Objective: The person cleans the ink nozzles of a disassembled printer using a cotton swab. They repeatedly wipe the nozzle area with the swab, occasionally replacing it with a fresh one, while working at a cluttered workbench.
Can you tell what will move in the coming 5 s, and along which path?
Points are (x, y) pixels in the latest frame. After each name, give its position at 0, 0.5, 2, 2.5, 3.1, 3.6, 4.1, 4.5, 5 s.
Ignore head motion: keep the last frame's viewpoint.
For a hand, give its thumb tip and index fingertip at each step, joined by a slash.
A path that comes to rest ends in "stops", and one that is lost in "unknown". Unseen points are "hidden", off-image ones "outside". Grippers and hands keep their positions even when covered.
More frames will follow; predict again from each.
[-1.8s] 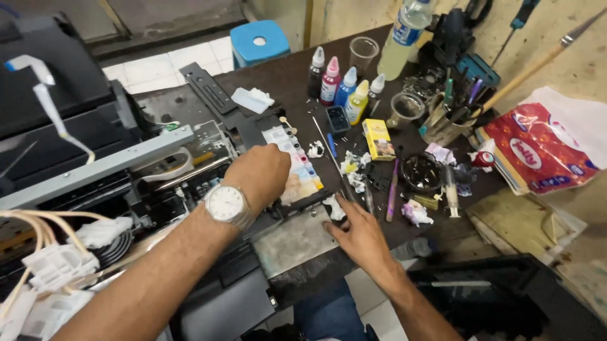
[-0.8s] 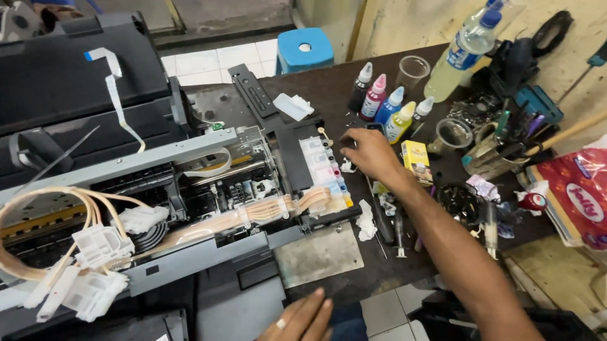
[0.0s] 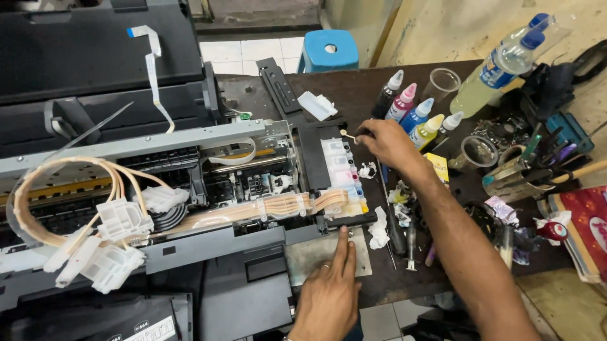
left hand: (358, 286)/(353, 242) (333, 290)/(345, 237) (341, 270)/(338, 230) (338, 271)/(337, 230) (342, 271)/(337, 228) (357, 300)/(347, 259) outside/(369, 306) (363, 339)/(362, 310) (359, 339)/(357, 309)
right hand: (356, 139)/(357, 136) (347, 143)/(347, 142) (346, 145)/(348, 142) (346, 145)/(350, 149) (350, 145)/(350, 146) (414, 148)/(437, 168) (497, 266)/(506, 267) (501, 263)/(521, 280) (505, 258)/(518, 256)

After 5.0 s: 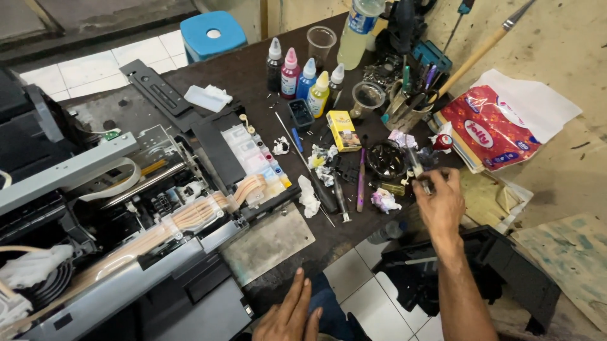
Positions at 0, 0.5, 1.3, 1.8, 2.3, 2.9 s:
small cream rubber plug: hidden hidden (417, 150) (376, 144) (316, 163) (310, 156)
left hand: (319, 306)/(309, 280) (318, 306)/(308, 279) (317, 305)/(308, 276) (316, 306)/(306, 275) (307, 302)/(293, 273) (304, 301)/(291, 274)
right hand: (415, 182)/(424, 177) (403, 184)/(418, 177) (423, 156)/(424, 168) (389, 153)/(392, 152) (324, 161)/(325, 160) (317, 157)/(314, 152)

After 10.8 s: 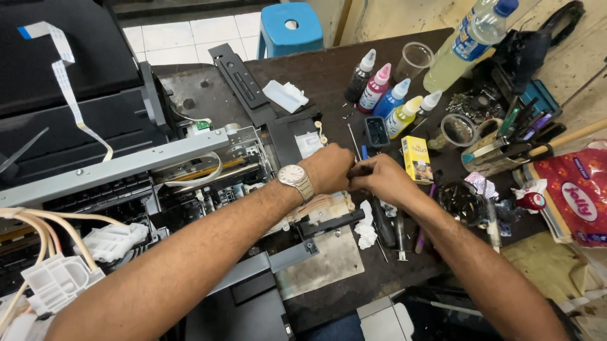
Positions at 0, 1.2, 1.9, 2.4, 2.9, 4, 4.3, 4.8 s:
crumpled white tissue: (366, 225) (366, 225) (368, 229) (357, 196) (354, 198) (356, 203) stops
left hand: (350, 179)/(347, 172) (347, 185)/(346, 169) (345, 186)/(348, 180) (348, 186)/(352, 184) (348, 185)/(350, 179) (348, 187)/(350, 178) stops
right hand: (345, 185)/(346, 183) (348, 189)/(351, 186) (367, 218)/(370, 206) (357, 202)/(358, 194) (354, 197)/(351, 198) (347, 199)/(355, 196) (353, 198)/(356, 192) (348, 200)/(353, 185)

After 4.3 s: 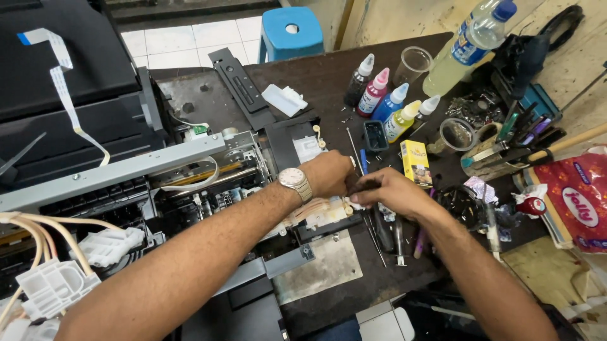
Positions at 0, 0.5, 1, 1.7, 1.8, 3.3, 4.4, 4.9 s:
crumpled white tissue: (355, 205) (357, 208) (360, 201) (357, 205) (358, 206) (362, 200) (353, 187) (353, 187)
large plastic syringe: (492, 235) (492, 235) (492, 235) (492, 235) (492, 235) (492, 235) (492, 235) (504, 223)
left hand: (346, 192)/(345, 181) (343, 182)/(344, 180) (341, 181)/(345, 180) (344, 185)/(345, 180) (345, 186)/(346, 181) (365, 157)/(364, 159) (338, 168)/(328, 170) (337, 173)/(330, 175)
right hand: (350, 203)/(353, 197) (346, 205)/(351, 190) (357, 194)/(354, 182) (354, 197)/(354, 186) (351, 202)/(352, 191) (364, 189)/(367, 186) (488, 258)/(493, 254) (482, 245)/(488, 241)

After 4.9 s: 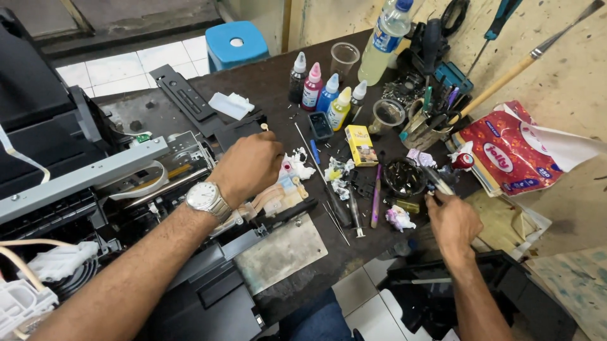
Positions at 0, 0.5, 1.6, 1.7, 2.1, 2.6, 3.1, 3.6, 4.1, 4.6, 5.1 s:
small cream rubber plug: hidden (432, 181) (341, 171) (335, 172) (295, 156) (289, 157) hidden hidden hidden hidden hidden
large plastic syringe: (439, 182) (436, 172) (432, 195) stops
left hand: (282, 159)/(277, 163) (280, 160)/(276, 165) (313, 184)/(321, 156) (315, 181)/(321, 159) (292, 154)/(294, 149) (282, 147)/(282, 143) (278, 151)/(282, 149) (280, 151)/(282, 152) (278, 149)/(281, 152) (277, 150)/(281, 152) (279, 147)/(281, 137)
right hand: (427, 205)/(432, 201) (438, 183)/(446, 184) (342, 181)/(354, 172) (336, 180)/(348, 171) (304, 172)/(303, 164) (293, 160)/(292, 152) (286, 165)/(291, 166) (289, 163)/(292, 166) (287, 166)/(292, 165) (289, 165)/(292, 167) (282, 151)/(284, 139)

